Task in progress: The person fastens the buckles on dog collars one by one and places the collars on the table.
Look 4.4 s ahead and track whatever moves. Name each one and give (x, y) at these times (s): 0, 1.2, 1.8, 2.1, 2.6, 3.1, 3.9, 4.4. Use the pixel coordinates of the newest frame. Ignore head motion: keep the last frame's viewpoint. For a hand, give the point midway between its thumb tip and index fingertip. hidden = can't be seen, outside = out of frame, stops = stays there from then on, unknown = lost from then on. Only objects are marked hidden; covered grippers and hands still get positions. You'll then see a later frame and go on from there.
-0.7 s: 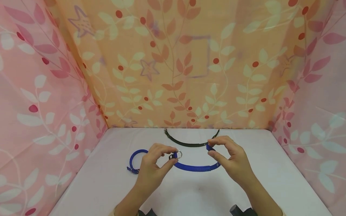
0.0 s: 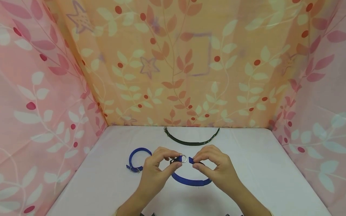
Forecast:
blue dog collar: (191, 175) (193, 177) (191, 174) (191, 173) (186, 167) (194, 171) (190, 168) (187, 168)
left hand: (180, 160) (185, 164) (183, 164) (178, 159) (175, 155) (185, 159) (187, 161) (185, 162)
right hand: (194, 166) (190, 166) (190, 168) (191, 170) (190, 166) (193, 166) (198, 158) (199, 160)

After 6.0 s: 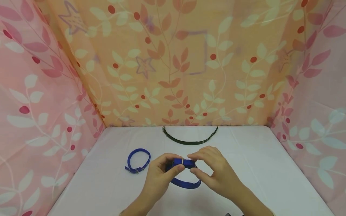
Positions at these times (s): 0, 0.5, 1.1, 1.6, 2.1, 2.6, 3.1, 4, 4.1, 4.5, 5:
blue dog collar: (186, 173) (187, 171) (186, 171) (184, 168) (186, 165) (184, 167) (185, 167) (188, 172) (188, 171) (188, 170) (187, 172)
left hand: (182, 164) (180, 163) (174, 158) (166, 152) (182, 163) (182, 163) (184, 165) stops
right hand: (188, 165) (190, 165) (190, 166) (191, 164) stops

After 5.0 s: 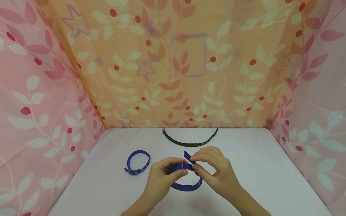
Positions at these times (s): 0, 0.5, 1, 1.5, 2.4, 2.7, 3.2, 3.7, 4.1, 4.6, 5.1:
blue dog collar: (187, 173) (183, 173) (182, 176) (182, 178) (183, 175) (183, 172) (178, 164) (182, 160) (184, 158) stops
left hand: (186, 167) (183, 164) (184, 166) (185, 167) (184, 167) (182, 165) (171, 158) (172, 157) (169, 155) (166, 156) (165, 155)
right hand: (192, 164) (194, 162) (196, 165) (196, 169) (192, 165) (193, 164) (192, 166) (196, 163) (199, 160) (200, 159) (202, 158)

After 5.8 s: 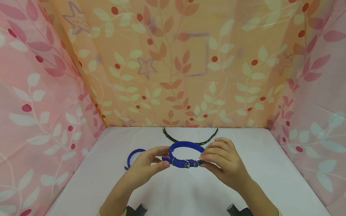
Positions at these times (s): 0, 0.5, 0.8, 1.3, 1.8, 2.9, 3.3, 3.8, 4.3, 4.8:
right hand: (200, 163) (199, 159) (200, 156) (201, 154) (200, 151) (193, 155) stops

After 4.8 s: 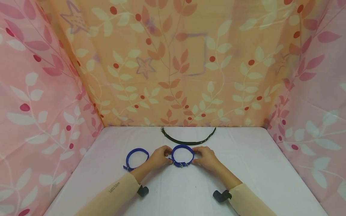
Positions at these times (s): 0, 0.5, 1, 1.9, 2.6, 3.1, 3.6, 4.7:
left hand: (172, 158) (172, 159) (171, 158) (164, 141) (163, 130) (165, 132) (161, 132) (164, 120)
right hand: (191, 156) (192, 156) (194, 155) (207, 140) (213, 131) (213, 130) (213, 132) (213, 119)

